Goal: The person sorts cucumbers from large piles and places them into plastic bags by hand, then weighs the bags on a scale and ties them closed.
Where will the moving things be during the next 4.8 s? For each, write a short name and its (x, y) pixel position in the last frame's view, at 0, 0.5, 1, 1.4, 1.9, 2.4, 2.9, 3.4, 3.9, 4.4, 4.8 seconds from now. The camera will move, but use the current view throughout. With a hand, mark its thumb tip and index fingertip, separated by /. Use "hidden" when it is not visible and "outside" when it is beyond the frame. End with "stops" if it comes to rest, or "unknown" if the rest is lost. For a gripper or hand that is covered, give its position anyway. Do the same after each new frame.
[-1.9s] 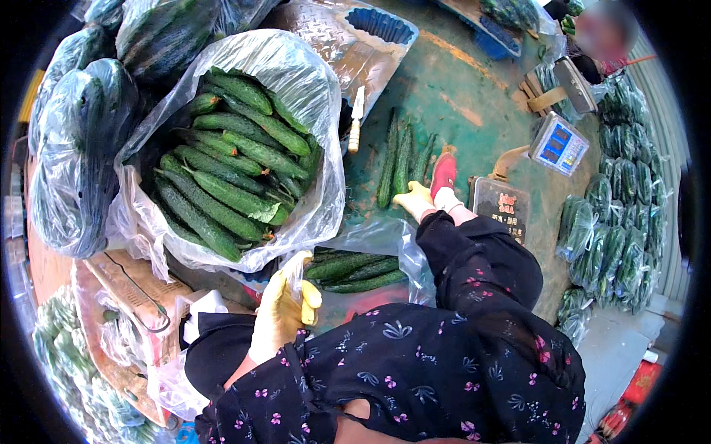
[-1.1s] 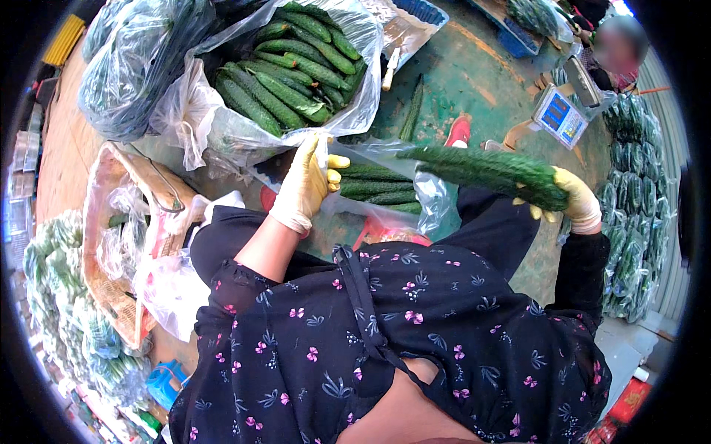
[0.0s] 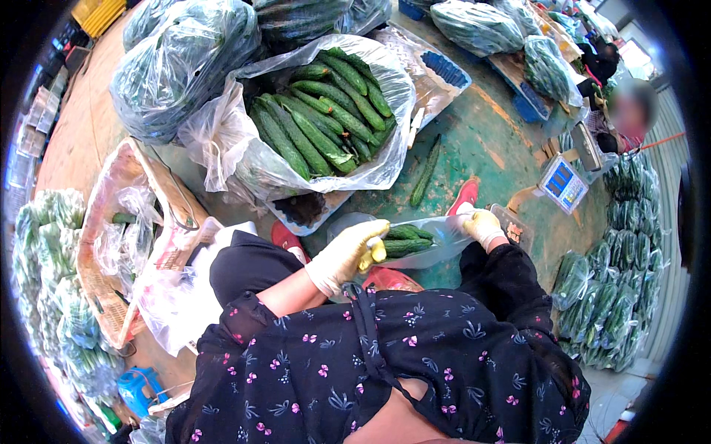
clear plastic bag of cucumbers: (409, 241) (474, 228) (548, 215) (533, 252) (536, 261) (536, 261) (541, 257) (536, 261) stops
long green cucumber: hidden hidden hidden hidden (535, 253) (535, 253) (517, 244) (534, 259) (607, 271) (365, 152) (342, 129)
left hand: (382, 222)/(388, 236) (497, 189)/(510, 196) (595, 144)/(590, 169) (558, 191)/(551, 202) (543, 216)/(537, 220) (541, 220)/(534, 214) (538, 221)/(532, 214) (539, 215)/(528, 205) (544, 222)/(537, 224) (378, 148)/(374, 149) (456, 151)/(438, 137)
right hand: (467, 215)/(471, 216) (542, 206)/(554, 196) (589, 245)/(601, 241) (560, 291)/(573, 289) (557, 300)/(564, 293) (564, 308)/(582, 306) (528, 265)/(533, 256) (538, 276)/(546, 270) (607, 311)/(614, 304) (527, 269)/(533, 252) (551, 301)/(578, 298)

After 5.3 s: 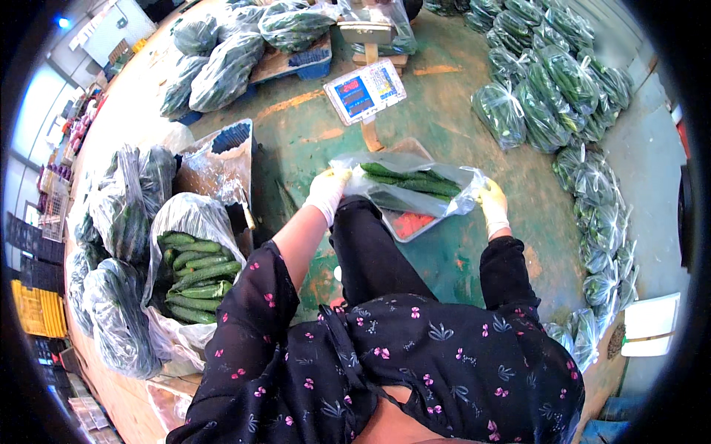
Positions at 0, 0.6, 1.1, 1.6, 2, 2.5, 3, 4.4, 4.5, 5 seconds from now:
clear plastic bag of cucumbers: (409, 185) (414, 180) (394, 168) (386, 161) (393, 173) (397, 177) (405, 179) (403, 189) (403, 194) (393, 186)
left hand: (351, 172)/(349, 176) (391, 170)/(381, 170) (404, 176)/(401, 141) (418, 188)/(425, 182) (414, 168)/(419, 180) (414, 176)/(421, 167) (408, 167)/(403, 162) (365, 160)/(367, 173) (361, 165)/(364, 175) (410, 179)/(417, 173)
right hand: (476, 188)/(487, 179) (433, 177)/(436, 137) (405, 155)/(402, 155) (400, 171)/(386, 162) (398, 149)/(392, 131) (417, 149)/(406, 150) (416, 145)/(410, 144) (452, 151)/(448, 166) (452, 156)/(446, 170) (386, 162)/(384, 143)

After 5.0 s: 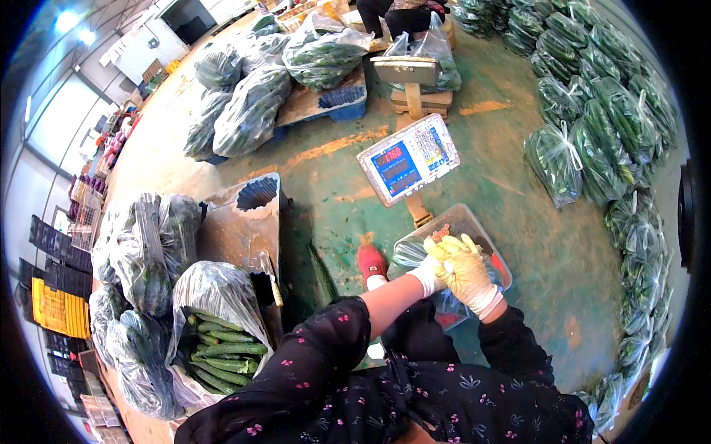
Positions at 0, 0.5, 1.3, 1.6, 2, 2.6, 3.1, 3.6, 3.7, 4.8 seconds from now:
clear plastic bag of cucumbers: (440, 283) (442, 283) (448, 281) (444, 284) (447, 281) (448, 276) (442, 278) (436, 272) (441, 273) (490, 366)
left hand: (461, 271)/(468, 260) (461, 256)/(461, 239) (461, 271)/(468, 257) (454, 261)/(455, 251) (449, 271)/(448, 266) (423, 286)/(418, 283) (433, 277)/(427, 275) (388, 288)/(389, 290) (367, 297)/(370, 299) (335, 343)/(336, 347)
right hand: (435, 269)/(434, 243) (457, 264)/(452, 264) (487, 240)/(479, 238) (450, 256)/(445, 249) (446, 236)/(446, 234) (486, 237)/(491, 234) (446, 289)/(449, 263) (448, 275)/(452, 273) (449, 279)/(452, 278) (490, 361)/(488, 365)

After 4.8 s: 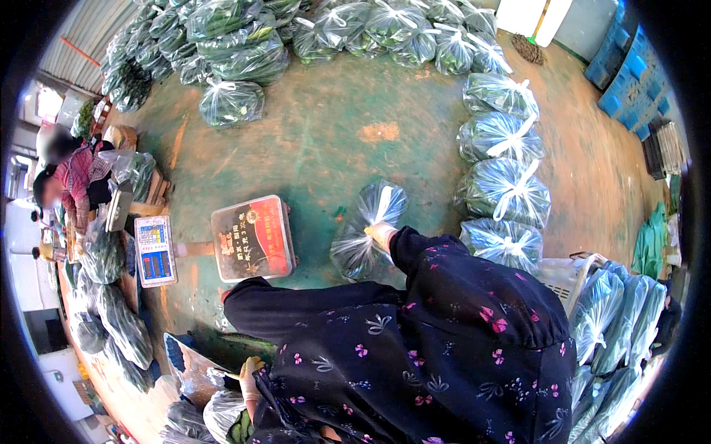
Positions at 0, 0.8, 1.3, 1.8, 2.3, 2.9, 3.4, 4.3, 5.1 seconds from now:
clear plastic bag of cucumbers: (369, 231) (371, 229) (382, 201) (411, 169) (471, 111) (506, 95) (507, 96) (507, 96) hidden
left hand: (252, 362)/(260, 362) (248, 377)/(254, 374) (209, 365)/(215, 362) (212, 326)/(216, 322) (222, 233)/(228, 233) (219, 251)/(224, 253) (216, 248)/(220, 251) (194, 301)/(200, 304) (321, 440)/(326, 440)
right hand: (364, 230)/(369, 232) (370, 211)/(372, 217) (391, 172)/(394, 180) (418, 148)/(422, 153) (484, 90)/(489, 94) (502, 84)/(504, 84) (501, 97)/(501, 106) (492, 109)/(502, 112) (301, 159)/(296, 158)

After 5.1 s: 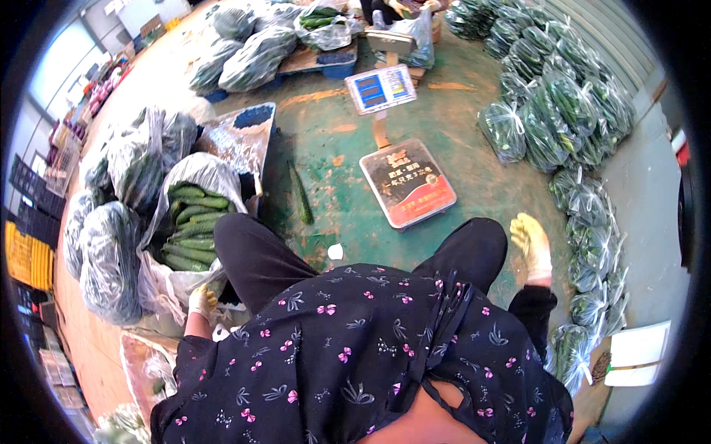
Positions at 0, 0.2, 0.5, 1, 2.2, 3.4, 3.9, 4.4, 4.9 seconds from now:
digital platform scale: (407, 182) (407, 182) (407, 182) (418, 188) (345, 191) (328, 165) stops
empty clear plastic bag: hidden hidden hidden hidden hidden hidden hidden (241, 404) (217, 416)
left hand: (205, 281)/(206, 287) (199, 267)/(203, 271) (181, 210)/(182, 203) (212, 190)/(212, 188) (238, 185)/(240, 183) (222, 379)/(221, 380) (259, 339)/(256, 346) (237, 373)/(244, 381) (215, 414)/(219, 419)
right hand: (527, 221)/(521, 215) (496, 160)/(489, 157) (433, 141)/(432, 146) (444, 172)/(456, 175) (360, 178)/(371, 177) (299, 228)/(303, 228) (252, 252)/(255, 249) (227, 265)/(228, 265) (225, 276)/(227, 279)

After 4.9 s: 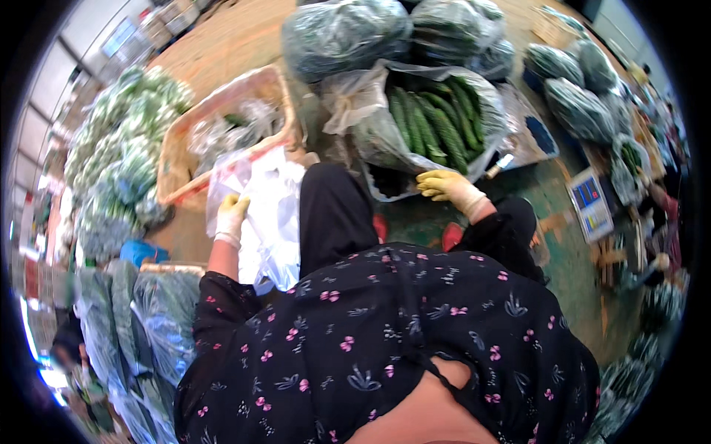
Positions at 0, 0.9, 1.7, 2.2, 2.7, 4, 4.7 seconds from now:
empty clear plastic bag: (247, 200) (251, 199) (247, 202) (250, 172) (353, 72) (397, 169) (403, 147)
left hand: (250, 198)/(244, 203) (290, 222)/(287, 224) (256, 189)/(247, 200) (234, 137)/(239, 138) (282, 39)/(338, 27) (317, 162)/(342, 165) (299, 131)/(355, 143)
right hand: (425, 180)/(418, 180) (423, 209)/(421, 203) (419, 212)/(418, 211) (437, 208)/(434, 205) (435, 106)/(419, 82) (442, 161)/(444, 148) (445, 156)/(451, 150)

